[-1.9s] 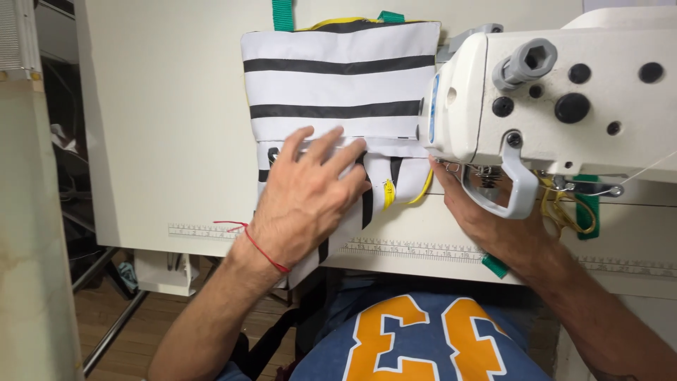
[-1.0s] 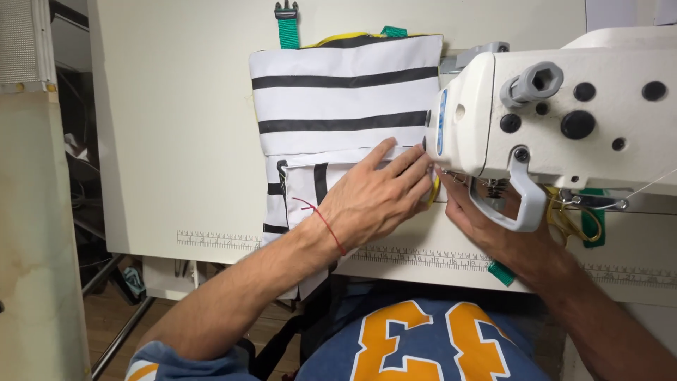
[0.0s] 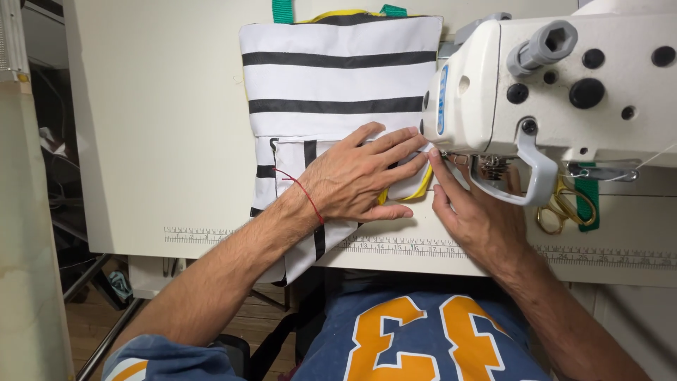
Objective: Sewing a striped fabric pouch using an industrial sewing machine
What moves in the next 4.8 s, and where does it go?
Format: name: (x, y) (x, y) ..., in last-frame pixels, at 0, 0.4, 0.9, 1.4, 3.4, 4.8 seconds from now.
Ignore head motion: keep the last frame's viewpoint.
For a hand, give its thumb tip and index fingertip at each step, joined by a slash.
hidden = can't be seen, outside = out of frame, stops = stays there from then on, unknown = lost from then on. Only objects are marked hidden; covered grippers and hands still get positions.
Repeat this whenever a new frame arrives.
left hand: (414, 215)/(426, 157) (413, 221)/(424, 158) (410, 229)/(428, 156) (409, 230)/(427, 159) (403, 229)/(424, 160) (399, 206)/(421, 147)
right hand: (444, 182)/(431, 150) (441, 184)/(434, 151) (438, 191)/(434, 149) (447, 184)/(440, 153) (647, 237)/(668, 217) (557, 222)/(573, 181)

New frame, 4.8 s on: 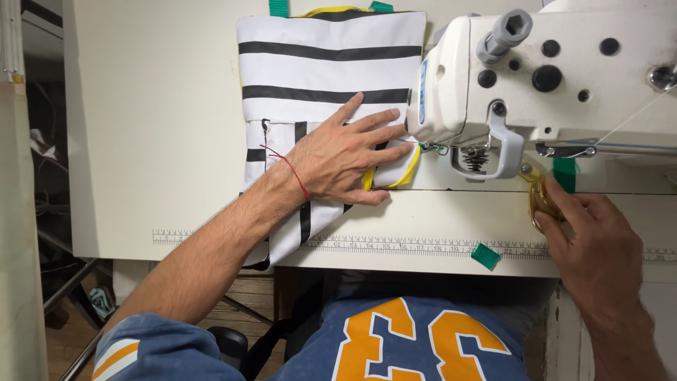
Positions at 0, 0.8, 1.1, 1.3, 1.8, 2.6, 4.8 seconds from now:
long green webbing strip: (565, 176) (549, 163) (566, 172) stops
left hand: (389, 202)/(410, 146) (389, 209)/(411, 148) (399, 204)/(414, 145) (409, 170)/(412, 139) (404, 171)/(402, 168) (389, 173)/(413, 152) (392, 170)/(417, 141)
right hand: (540, 219)/(552, 179) (525, 201)/(534, 171) (447, 214)/(448, 189) (436, 176)/(432, 166) (435, 149)/(415, 142) (438, 173)/(423, 153) unknown

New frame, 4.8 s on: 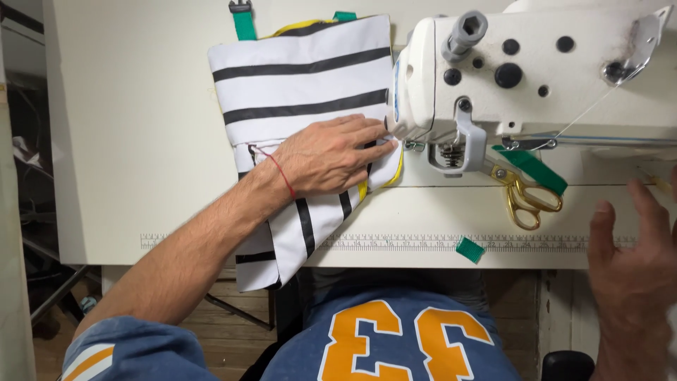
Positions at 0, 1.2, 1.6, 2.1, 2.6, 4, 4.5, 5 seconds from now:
black-and-white striped fabric pouch: (309, 143) (306, 140) (314, 170) (317, 157) (317, 182) (320, 187) (320, 186) (322, 180)
left hand: (371, 172)/(393, 143) (273, 256)/(267, 243) (226, 231)/(224, 214) (398, 257)/(419, 233) (359, 224)/(390, 171) (363, 228)/(400, 170) (364, 221)/(402, 166) (369, 210)/(394, 165)

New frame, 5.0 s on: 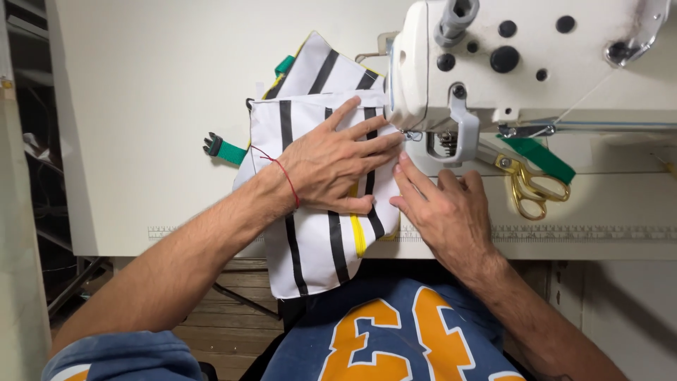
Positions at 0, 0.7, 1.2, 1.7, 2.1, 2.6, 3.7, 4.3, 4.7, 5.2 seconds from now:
black-and-white striped fabric pouch: (320, 167) (325, 154) (326, 139) (335, 149) (330, 152) (348, 155) (287, 138) (303, 146) (306, 149) (273, 139)
gold-handled scissors: (518, 173) (518, 173) (518, 173) (518, 173) (508, 173) (497, 175) (522, 173) (525, 194) (551, 241) (333, 171)
left hand: (368, 197)/(394, 151) (375, 183)/(388, 145) (376, 168)/(386, 130) (378, 111)/(372, 102) (354, 53)/(345, 62) (377, 56)/(359, 55) outside/(261, 22) outside/(275, 2) (259, 12)/(262, 4) (253, 5)/(257, 15)
right hand: (391, 191)/(397, 166) (395, 175)/(400, 147) (398, 166)/(404, 140) (409, 164)/(400, 136) (436, 178)/(435, 155) (506, 180)/(526, 193) (544, 197)/(543, 188) (540, 227)/(559, 187) (547, 279)/(564, 227) (349, 216)/(363, 182)

